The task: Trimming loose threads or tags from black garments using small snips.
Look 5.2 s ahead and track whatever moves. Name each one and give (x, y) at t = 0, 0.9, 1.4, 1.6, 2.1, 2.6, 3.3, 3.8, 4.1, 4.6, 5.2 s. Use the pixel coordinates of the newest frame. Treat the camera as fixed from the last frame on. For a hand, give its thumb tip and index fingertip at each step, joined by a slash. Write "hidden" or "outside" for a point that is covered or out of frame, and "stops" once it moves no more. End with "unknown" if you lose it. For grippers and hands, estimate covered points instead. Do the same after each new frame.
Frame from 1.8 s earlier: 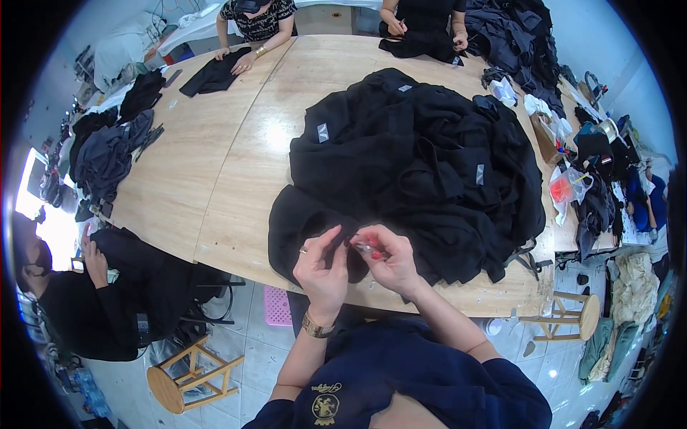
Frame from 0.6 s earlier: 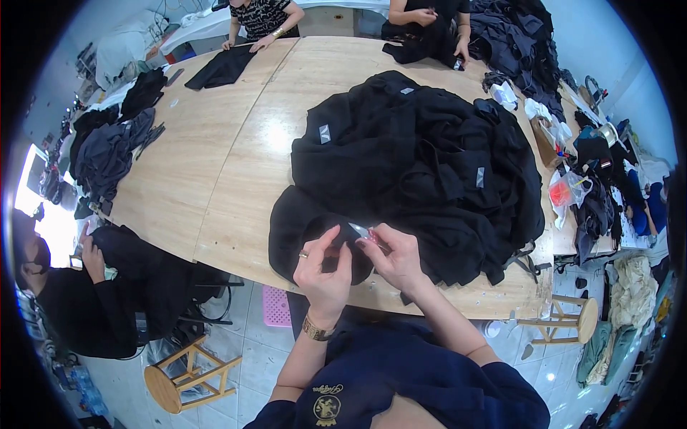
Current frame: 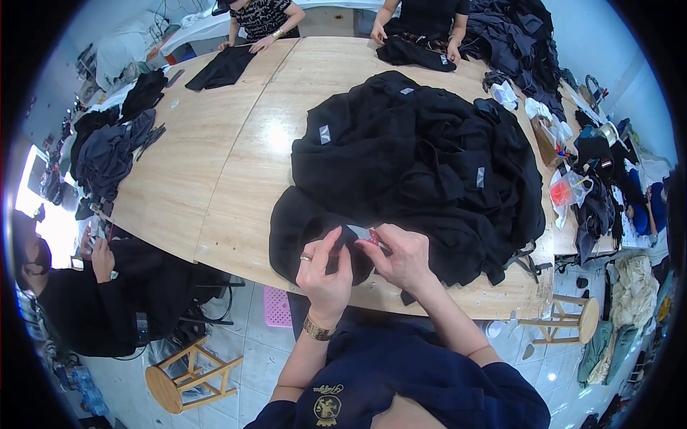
right hand: (359, 244)/(380, 244) (360, 242)/(381, 243) (359, 241)/(380, 243) (359, 241)/(380, 243) (365, 235)/(382, 239) (355, 247)/(376, 245) (356, 240)/(373, 241) (358, 241)/(377, 241) (355, 246)/(376, 245) (357, 244)/(376, 245) (367, 232)/(382, 238)

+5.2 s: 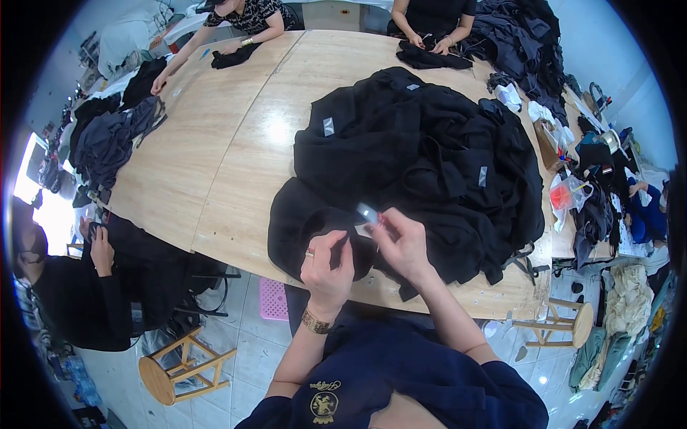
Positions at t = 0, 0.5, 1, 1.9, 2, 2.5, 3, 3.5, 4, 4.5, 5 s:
red-handled thread snips: (375, 218) (398, 206) (430, 189) (420, 194) (427, 190) (376, 250) (381, 279) (411, 234) (377, 233) (383, 232) (390, 236)
black garment: (312, 213) (332, 236) (350, 250) (349, 246) (351, 243) (339, 235) (339, 235) (337, 235) (336, 231) stops
left hand: (343, 240)/(339, 233) (346, 262)/(326, 259) (290, 246)/(304, 235) (326, 254)/(319, 274) (329, 259)/(324, 271) (321, 244)/(326, 230) (321, 237)/(319, 216) (334, 244)/(330, 221) (343, 245)/(342, 227) (340, 241)/(344, 232) (336, 237)/(354, 234)
right hand: (368, 225)/(383, 231) (376, 220)/(392, 223) (405, 204)/(425, 209) (401, 197)/(412, 204) (410, 195)/(417, 202) (356, 261)/(366, 253) (360, 268)/(376, 272) (390, 238)/(401, 242) (358, 236)/(377, 236) (374, 234)/(378, 228) (368, 248)/(378, 244)

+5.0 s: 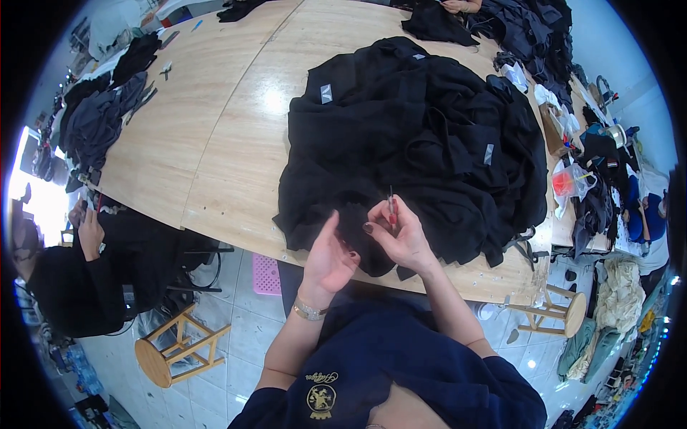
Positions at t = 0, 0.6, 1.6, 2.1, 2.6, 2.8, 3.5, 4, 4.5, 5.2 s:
red-handled thread snips: (392, 213) (399, 213) (390, 215) (375, 219) (374, 219) (374, 219) (387, 210) (390, 208) (381, 215) (377, 218)
left hand: (333, 213)/(352, 210) (348, 233)/(365, 222) (328, 210)/(349, 204) (341, 220)/(355, 213) (341, 220)/(356, 220) (342, 218)/(357, 219) (342, 218)/(357, 214) (338, 215)/(355, 215) (328, 213)/(348, 203) (330, 217)/(351, 209)
right hand: (367, 226)/(378, 222) (379, 210)/(385, 213) (378, 226)/(391, 227) (366, 228)/(388, 227) (367, 231)/(386, 228) (367, 231)/(387, 228) (372, 221)/(387, 222) (373, 210)/(376, 220) (368, 223)/(384, 225) (364, 227)/(388, 225)

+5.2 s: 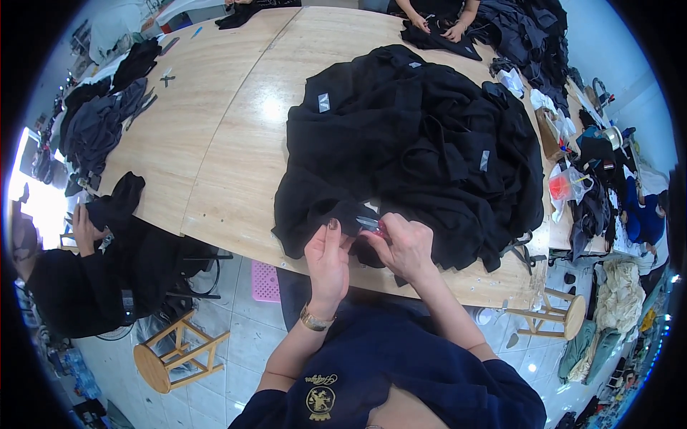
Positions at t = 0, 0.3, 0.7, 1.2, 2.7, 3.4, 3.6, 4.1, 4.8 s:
red-handled thread snips: (375, 225) (374, 225) (386, 219) (397, 216) (374, 234) (386, 221) (395, 207) (396, 175) (418, 165)
black garment: (327, 208) (327, 208) (328, 208) (329, 208) (328, 208) (332, 217) (334, 222) (335, 226) (343, 177)
left hand: (329, 224)/(349, 216) (330, 223)/(349, 216) (329, 221)/(349, 212) (338, 218)/(354, 219) (324, 218)/(344, 213) (337, 229)/(354, 227) (334, 241)/(346, 236) (272, 222)/(279, 222) (321, 252)/(312, 252)
right hand: (362, 234)/(386, 232) (364, 235)/(386, 233) (371, 226)/(385, 226) (376, 216)/(381, 223) (364, 246)/(380, 240) (376, 229)/(390, 230) (371, 221)/(389, 215) (375, 199)/(393, 194) (395, 176)/(421, 170)

